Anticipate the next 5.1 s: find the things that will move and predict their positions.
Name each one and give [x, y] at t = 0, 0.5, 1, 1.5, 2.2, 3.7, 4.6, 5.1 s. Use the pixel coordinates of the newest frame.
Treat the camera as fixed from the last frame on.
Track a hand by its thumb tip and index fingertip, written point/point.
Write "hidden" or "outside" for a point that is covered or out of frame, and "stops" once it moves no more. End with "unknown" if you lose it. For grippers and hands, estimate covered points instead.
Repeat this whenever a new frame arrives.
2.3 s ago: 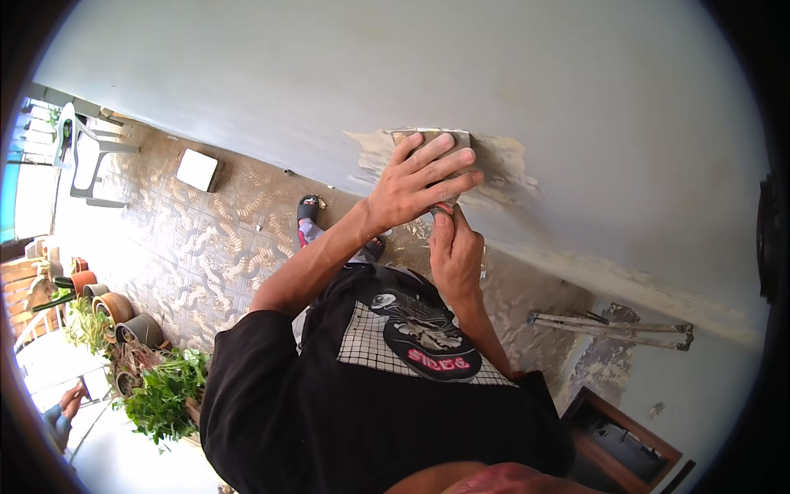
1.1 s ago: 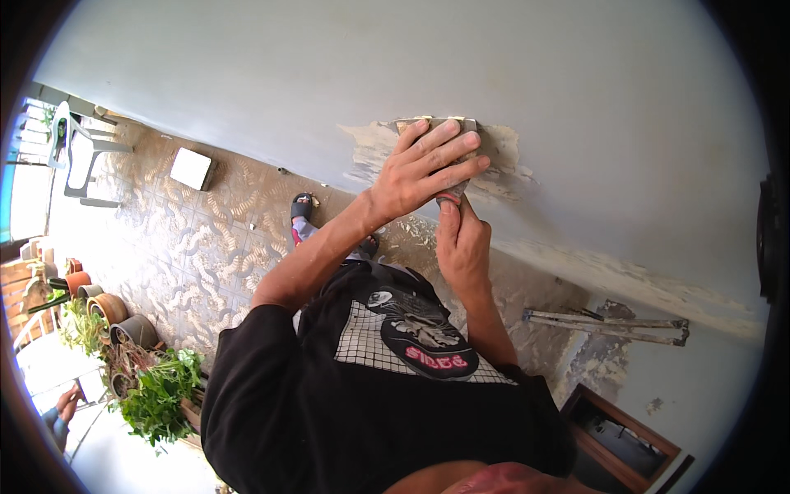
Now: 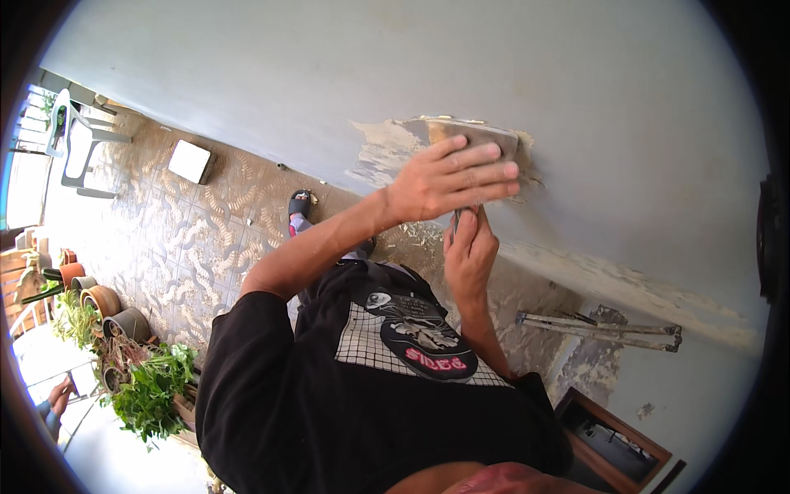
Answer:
metal scraper with black and red handle: [470, 175] [462, 175] [456, 180] [449, 185] [447, 157] [465, 151] [440, 145] [430, 155]
left hand: [477, 190]/[511, 190] [470, 184]/[503, 183] [461, 189]/[495, 188] [458, 204]/[486, 189] [469, 188]/[492, 164] [468, 168]/[509, 177] [448, 162]/[488, 169] [431, 170]/[471, 174]
right hand: [464, 209]/[453, 201] [455, 204]/[443, 202] [454, 206]/[436, 207] [447, 215]/[434, 211] [452, 196]/[440, 196] [453, 181]/[419, 176] [427, 176]/[409, 174] [420, 185]/[405, 181]

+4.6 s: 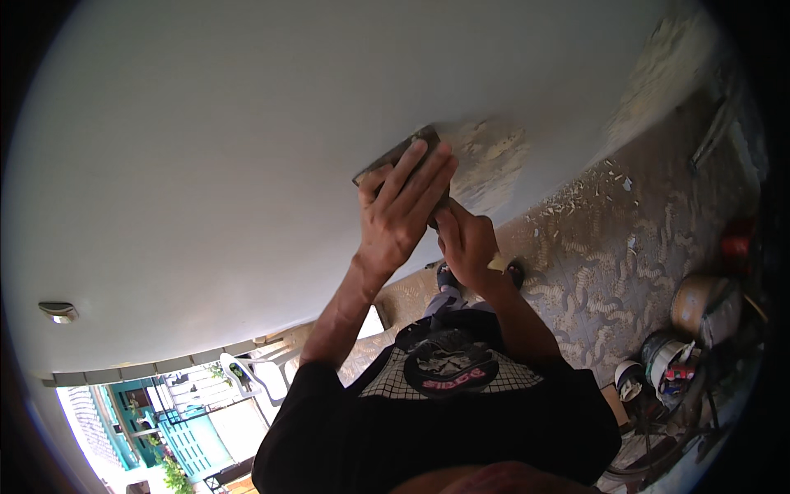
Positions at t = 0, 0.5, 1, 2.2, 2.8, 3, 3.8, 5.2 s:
metal scraper with black and red handle: [418, 189] [421, 202] [413, 189] [414, 191] [412, 195] [418, 210] [406, 176] [402, 198]
left hand: [435, 190]/[452, 165] [435, 206]/[450, 180] [429, 196]/[442, 174] [430, 193]/[443, 172] [427, 200]/[439, 174] [431, 207]/[444, 188] [417, 186]/[432, 154] [414, 194]/[418, 173]
right hand: [438, 212]/[435, 220] [438, 223]/[436, 227] [433, 217]/[431, 218] [438, 214]/[436, 219] [434, 218]/[433, 222] [437, 222]/[435, 226] [430, 204]/[430, 209] [440, 235]/[433, 202]

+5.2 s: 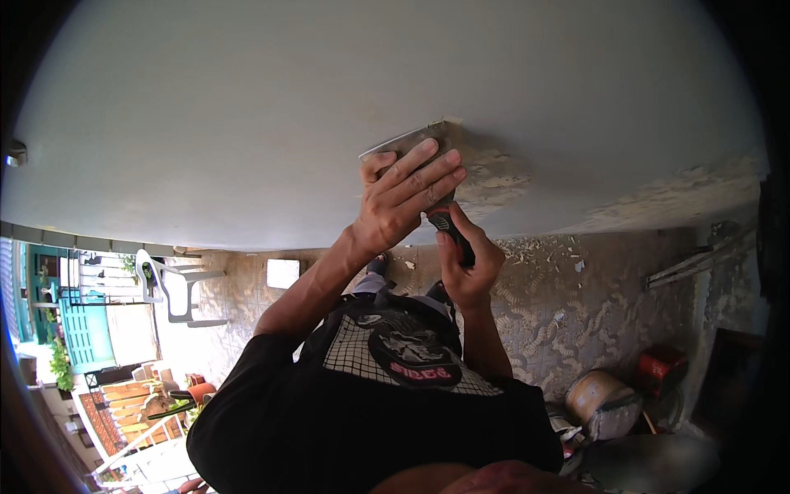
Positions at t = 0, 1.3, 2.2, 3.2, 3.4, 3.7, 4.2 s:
metal scraper with black and red handle: [426, 185] [433, 177] [454, 148] [435, 186] [440, 163] [448, 153] [451, 153]
left hand: [435, 187]/[455, 172] [445, 180]/[465, 161] [469, 153]/[493, 129] [448, 189]/[469, 169] [453, 175]/[477, 153] [459, 162]/[487, 136] [467, 157]/[490, 133]
right hand: [442, 234]/[454, 204] [442, 221]/[457, 193] [459, 200]/[477, 168] [445, 226]/[456, 197] [449, 213]/[460, 184] [458, 203]/[471, 170] [465, 204]/[479, 170]

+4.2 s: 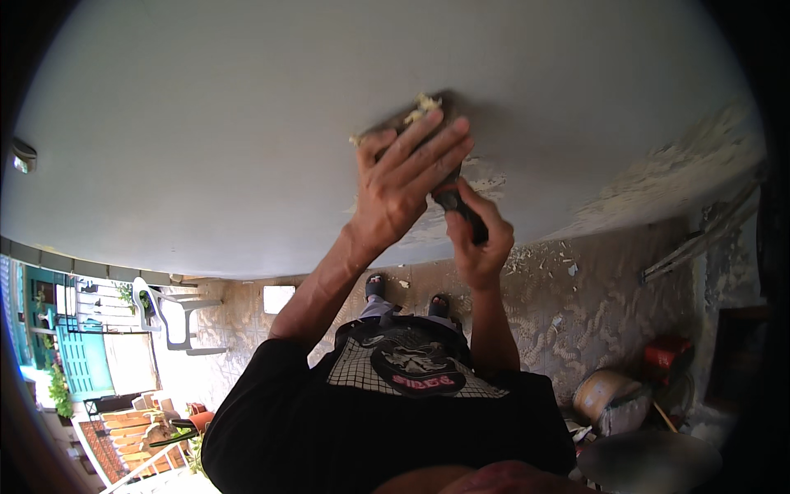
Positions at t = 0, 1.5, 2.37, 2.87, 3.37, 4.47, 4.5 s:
metal scraper with black and red handle: [431, 165] [425, 176] [431, 150] [433, 166] [427, 170] [465, 179] [466, 177]
left hand: [446, 168]/[465, 143] [436, 179]/[457, 154] [442, 156]/[466, 122] [444, 154]/[469, 123] [433, 163]/[454, 137] [499, 174]/[507, 144] [501, 174]/[508, 143]
right hand: [448, 213]/[458, 180] [437, 223]/[452, 191] [446, 209]/[459, 171] [451, 207]/[462, 172] [445, 216]/[455, 180] [496, 228]/[497, 192] [497, 231]/[498, 196]

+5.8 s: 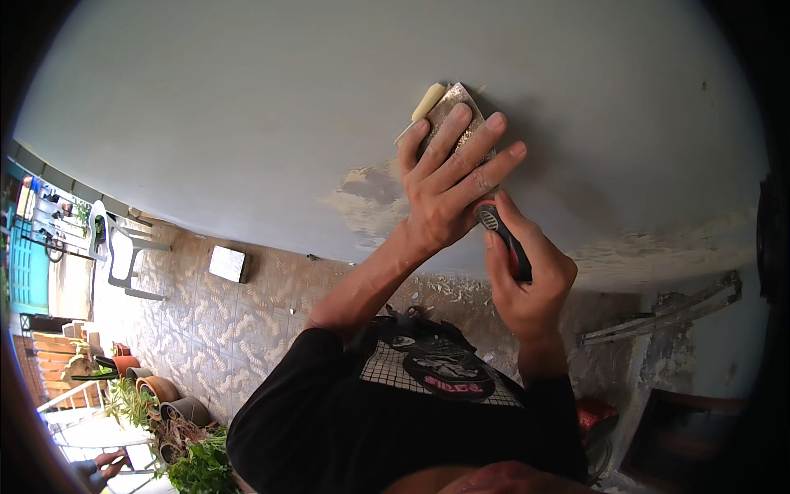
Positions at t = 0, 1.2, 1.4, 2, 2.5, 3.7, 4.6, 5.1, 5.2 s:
metal scraper with black and red handle: [465, 174] [473, 154] [482, 190] [478, 182] [477, 164] [476, 197] [477, 189] [472, 199] [460, 190]
left hand: [507, 181]/[513, 143] [524, 181]/[533, 137] [522, 195]/[538, 162] [514, 183]/[524, 140] [516, 165]/[524, 121] [505, 196]/[511, 163] [514, 213]/[513, 163] [511, 211]/[511, 169] [496, 194]/[500, 157]
right hand: [493, 241]/[500, 202] [502, 234]/[518, 186] [505, 245]/[521, 201] [509, 245]/[521, 199] [505, 243]/[518, 192] [496, 252]/[507, 214] [504, 255]/[508, 213] [490, 253]/[499, 213] [486, 251]/[494, 209]

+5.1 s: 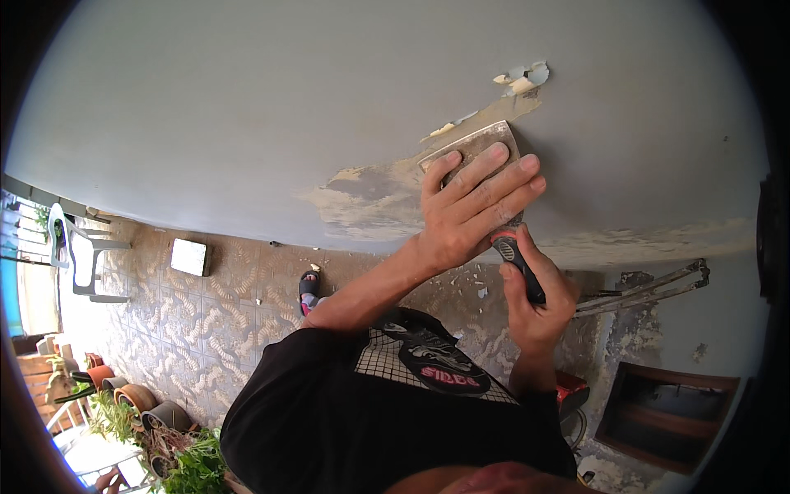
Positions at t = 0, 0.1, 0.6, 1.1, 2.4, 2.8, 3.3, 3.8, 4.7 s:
metal scraper with black and red handle: [488, 205] [476, 195] [474, 209] [465, 182] [480, 172] [474, 186] [482, 174] [491, 186] [493, 182]
left hand: [529, 222]/[529, 178] [517, 205]/[523, 166] [505, 204]/[525, 181] [510, 200]/[521, 156] [512, 177]/[526, 136] [508, 190]/[517, 146] [522, 180]/[549, 143] [527, 182]/[555, 143] [529, 184]/[550, 136]
right hand: [500, 259]/[516, 223] [497, 257]/[511, 218] [483, 260]/[499, 223] [474, 256]/[493, 216] [510, 249]/[524, 204] [502, 250]/[515, 205] [501, 260]/[518, 211] [507, 261]/[524, 216] [511, 254]/[528, 209]

